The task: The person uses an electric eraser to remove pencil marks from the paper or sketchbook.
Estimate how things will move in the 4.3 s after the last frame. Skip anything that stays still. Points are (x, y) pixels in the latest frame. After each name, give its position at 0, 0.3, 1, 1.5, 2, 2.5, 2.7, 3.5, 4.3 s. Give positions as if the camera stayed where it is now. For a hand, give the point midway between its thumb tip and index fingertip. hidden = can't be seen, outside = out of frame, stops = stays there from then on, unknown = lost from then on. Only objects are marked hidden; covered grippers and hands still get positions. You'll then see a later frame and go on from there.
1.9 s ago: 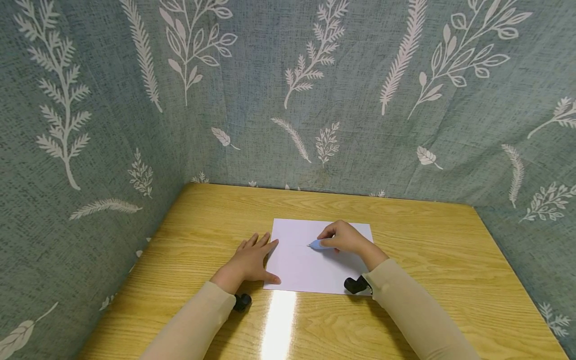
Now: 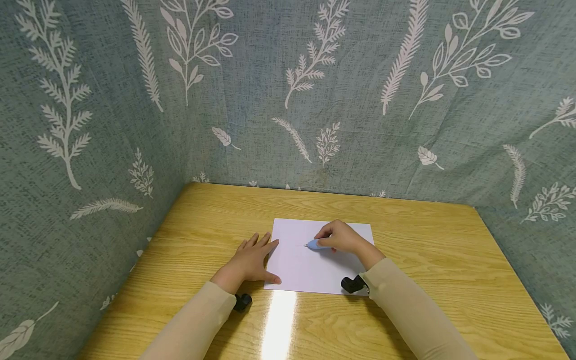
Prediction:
light blue electric eraser: (319, 245) (317, 245) (315, 244) (314, 244) (312, 244) (311, 244) (310, 244) (328, 237) (356, 245)
right hand: (309, 242) (308, 242) (306, 241) (304, 241) (302, 241) (301, 241) (300, 241) (319, 234) (348, 242)

